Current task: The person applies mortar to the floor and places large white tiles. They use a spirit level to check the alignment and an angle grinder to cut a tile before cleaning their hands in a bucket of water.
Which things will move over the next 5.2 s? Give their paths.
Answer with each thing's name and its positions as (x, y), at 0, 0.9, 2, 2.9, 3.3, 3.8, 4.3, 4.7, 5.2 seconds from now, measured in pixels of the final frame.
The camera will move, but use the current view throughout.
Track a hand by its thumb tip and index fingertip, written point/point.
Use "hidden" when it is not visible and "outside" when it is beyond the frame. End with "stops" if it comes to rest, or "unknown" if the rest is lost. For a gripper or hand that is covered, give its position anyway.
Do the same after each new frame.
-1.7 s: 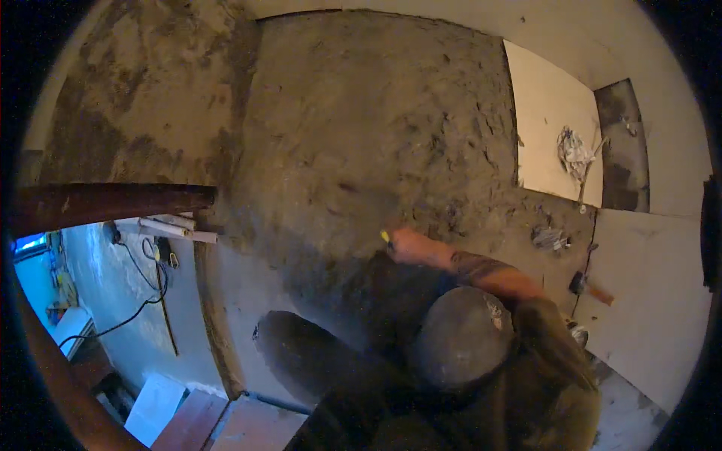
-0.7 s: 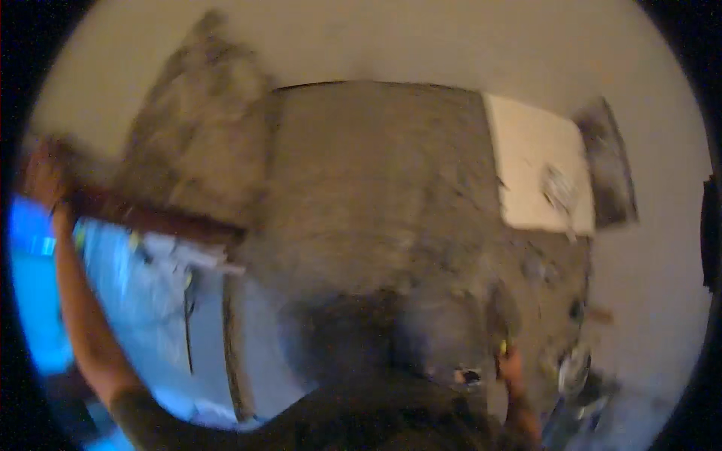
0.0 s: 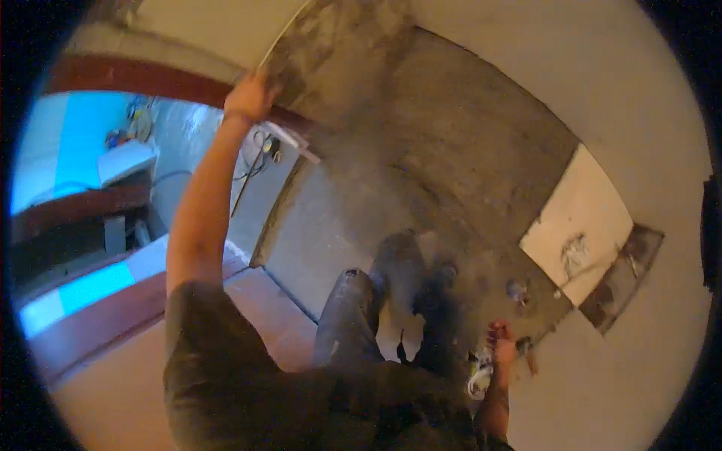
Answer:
large white tile: (338, 56) (324, 54) (356, 55) (381, 74) (415, 98) (434, 116) (440, 128) (436, 129) (428, 124)
left hand: (268, 93)/(259, 75) (284, 137)/(288, 126) (291, 121)/(299, 120) (332, 132)/(343, 138) (350, 138)/(359, 146) (351, 141)/(359, 147) (357, 142)/(361, 145) stops
right hand: (495, 326)/(494, 324) (319, 51)/(329, 52) (308, 50)/(322, 39) (359, 59)/(374, 63) (426, 94)/(436, 100) (473, 138)/(479, 148) (501, 146)/(502, 159) (499, 157)/(499, 173) (488, 165)/(484, 177)

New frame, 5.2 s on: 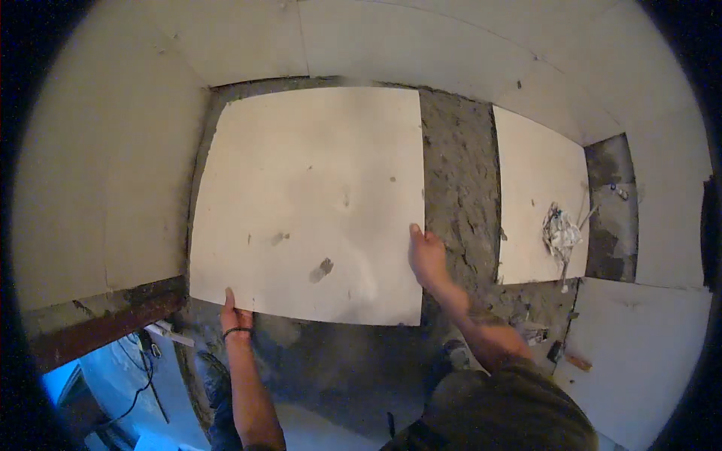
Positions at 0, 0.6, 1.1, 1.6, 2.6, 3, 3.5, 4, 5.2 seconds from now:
large white tile: (312, 205) (319, 195) (310, 203) (312, 212) outside outside outside outside outside
left hand: (229, 287)/(238, 281) (225, 285)/(232, 280) (218, 292)/(227, 287) (215, 288)/(222, 277) unknown
right hand: (418, 227)/(421, 245) (411, 232)/(409, 249) (397, 240)/(400, 250) (432, 226)/(438, 246) outside/(582, 447) outside outside outside outside

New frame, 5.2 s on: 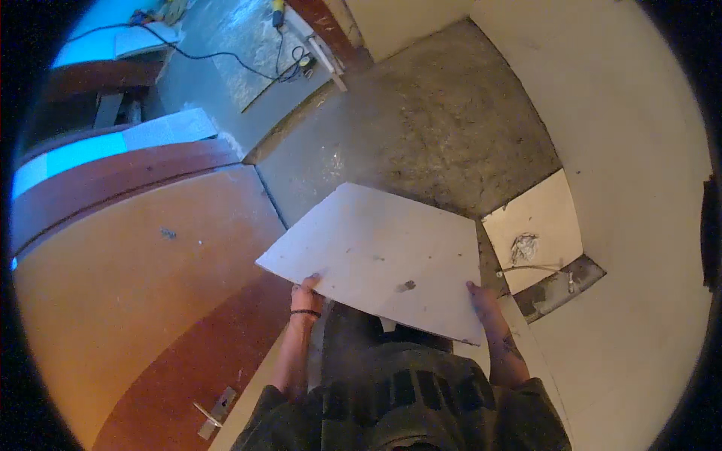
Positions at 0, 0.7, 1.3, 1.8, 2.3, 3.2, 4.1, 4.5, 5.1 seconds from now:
large white tile: (381, 257) (387, 256) (388, 243) (400, 232) (405, 218) (355, 156) (480, 181) (509, 165) (472, 155)
left hand: (316, 276)/(314, 268) (321, 278)/(324, 274) (291, 264)/(294, 269) (338, 266)/(344, 273) (359, 262)/(362, 267) (357, 225)/(369, 225) (378, 201)/(392, 195) (398, 177)/(409, 174) (390, 133)/(387, 132)
right hand: (466, 284)/(465, 291) (462, 263)/(466, 271) (463, 240)/(472, 249) (460, 217)/(475, 221) (450, 202)/(452, 201) (377, 187)/(384, 176) (553, 231)/(554, 228) (579, 249)/(571, 241) (516, 201)/(513, 199)

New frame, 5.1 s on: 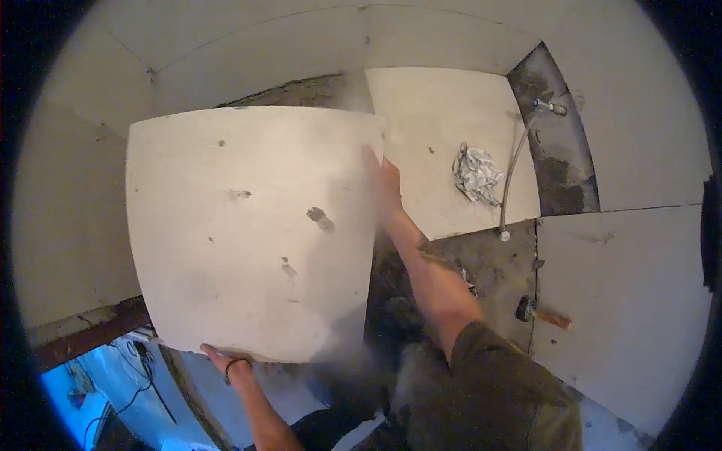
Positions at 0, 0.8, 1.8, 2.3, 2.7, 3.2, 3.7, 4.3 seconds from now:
large white tile: (254, 231) (271, 207) (289, 201) (283, 192) (294, 185) (290, 186) (287, 182) (295, 184)
left hand: (202, 345)/(216, 333) (226, 303)/(237, 295) (240, 288)/(247, 278) (243, 286)/(254, 277) (282, 272)/(275, 273) (248, 276)/(262, 269) (252, 271)/(265, 273) (267, 271)/(276, 274)
right hand: (367, 152)/(369, 153) (357, 115)/(366, 125) (353, 105)/(364, 117) (349, 99)/(361, 107) (363, 101)/(369, 103) (367, 183)/(369, 177) (389, 254)/(398, 249) (399, 254)/(406, 254)

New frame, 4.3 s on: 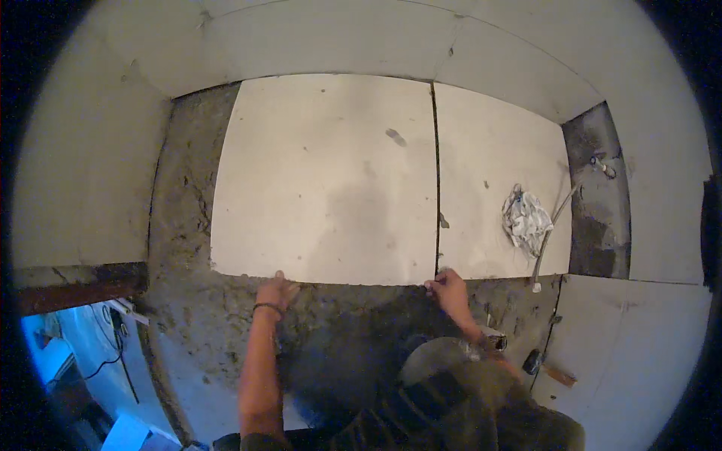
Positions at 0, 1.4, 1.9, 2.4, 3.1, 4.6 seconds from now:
left hand: (279, 271)/(288, 276) (147, 207)/(141, 202) unknown
right hand: (430, 282)/(438, 284) (419, 222)/(429, 204) (474, 404)/(460, 377) (599, 284)/(593, 287) (417, 182)/(435, 178) (423, 163)/(431, 171)

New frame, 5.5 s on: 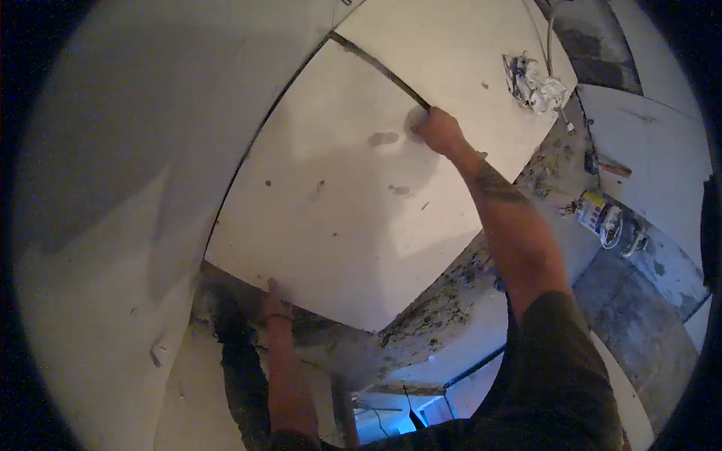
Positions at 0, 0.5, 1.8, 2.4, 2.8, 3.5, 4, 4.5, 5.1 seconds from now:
left hand: (268, 281)/(280, 286) (269, 278)/(277, 286) (268, 279)/(279, 279) (265, 280)/(272, 280) (265, 282)/(274, 282) (288, 288)/(274, 282) (271, 281)/(274, 285) (266, 279)/(271, 281) (263, 280)/(269, 280)
right hand: (415, 128)/(429, 119) (419, 122)/(431, 118) (435, 116)/(433, 110) (438, 114)/(433, 112) (426, 112)/(429, 112) (437, 116)/(431, 110) (429, 121)/(429, 112) (501, 207)/(504, 207) (488, 210)/(489, 210)

